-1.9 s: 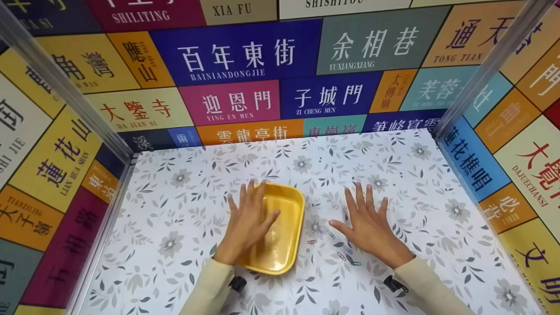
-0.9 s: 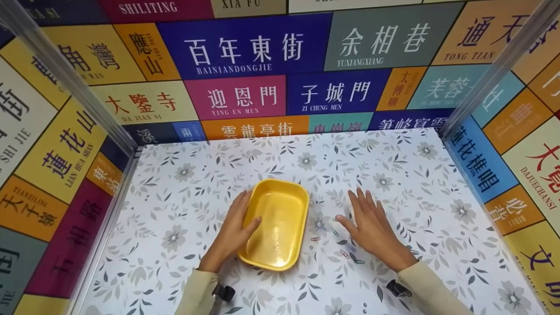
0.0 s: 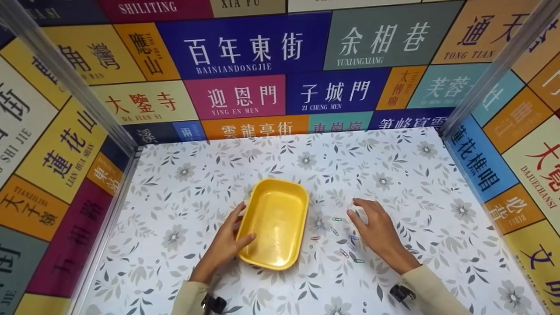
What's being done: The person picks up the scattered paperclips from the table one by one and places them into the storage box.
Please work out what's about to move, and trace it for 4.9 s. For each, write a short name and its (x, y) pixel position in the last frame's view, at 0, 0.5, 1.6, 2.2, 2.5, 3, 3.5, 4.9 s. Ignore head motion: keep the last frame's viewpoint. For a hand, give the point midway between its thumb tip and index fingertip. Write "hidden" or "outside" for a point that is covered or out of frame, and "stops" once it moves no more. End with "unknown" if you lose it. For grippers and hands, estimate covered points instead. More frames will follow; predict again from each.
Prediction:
left hand: (255, 214) (255, 225) (255, 236) stops
right hand: (355, 202) (362, 205) (364, 208) (361, 215) (361, 216) (360, 217) (360, 218) (351, 218)

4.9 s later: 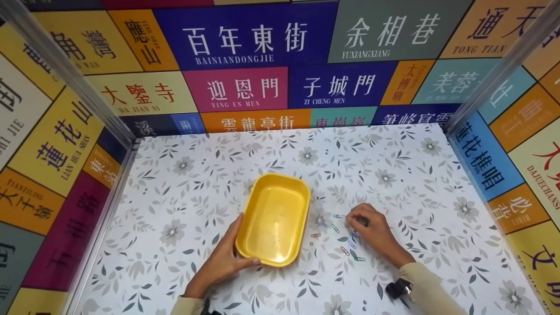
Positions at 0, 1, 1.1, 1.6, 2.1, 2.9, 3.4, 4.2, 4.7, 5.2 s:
white paperclip: (344, 216) (330, 216) (329, 216) (318, 217) (309, 218) (296, 214) (288, 210) (278, 213) (275, 220) (271, 223)
right hand: (353, 216) (340, 211) (338, 211) (328, 214) (318, 215) (305, 210) (296, 206) (286, 208) (281, 214) (277, 218)

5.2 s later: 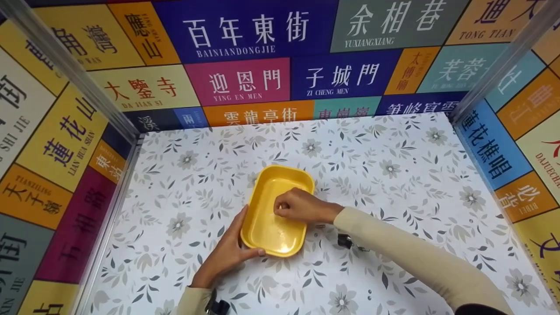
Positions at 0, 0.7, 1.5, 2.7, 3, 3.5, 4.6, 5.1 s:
right hand: (282, 209) (274, 212) (271, 209) (300, 207) (308, 208) (319, 212) (332, 211) (334, 211)

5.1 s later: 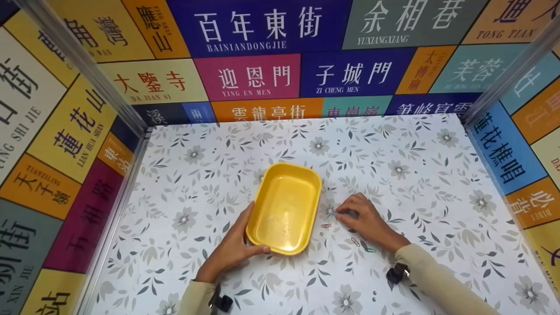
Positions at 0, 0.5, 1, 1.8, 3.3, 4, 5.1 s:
blue paperclip: hidden (341, 218) (335, 217) (331, 214) (328, 212) (323, 211) (318, 208)
right hand: (341, 210) (342, 214) (342, 215) (341, 210) (337, 209) (331, 207) (328, 204)

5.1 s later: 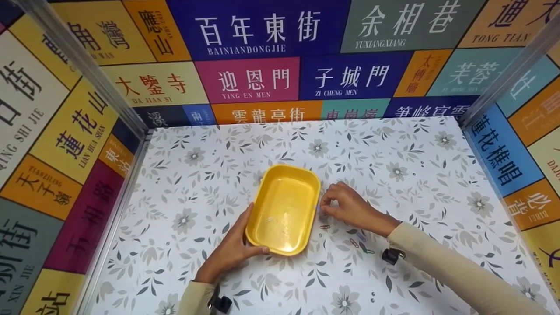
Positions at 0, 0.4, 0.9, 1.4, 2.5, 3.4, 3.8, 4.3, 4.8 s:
blue paperclip: (317, 209) (311, 209) (301, 211) (297, 210) (288, 214) hidden hidden (277, 226) (277, 226)
right hand: (327, 205) (320, 207) (312, 207) (308, 207) (297, 209) (283, 216) (278, 216) (285, 208) (297, 198)

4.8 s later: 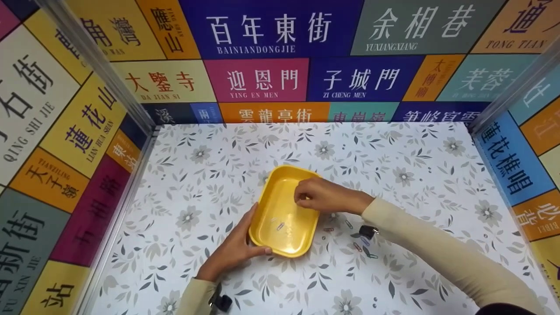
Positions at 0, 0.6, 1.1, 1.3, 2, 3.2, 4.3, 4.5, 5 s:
green paperclip: hidden hidden (350, 212) (350, 212) (350, 212) (350, 211) (341, 209) (334, 207) (325, 204)
right hand: (302, 200) (322, 196) (343, 197) (346, 199) (359, 206) (360, 210) (349, 208) (343, 206) (333, 203)

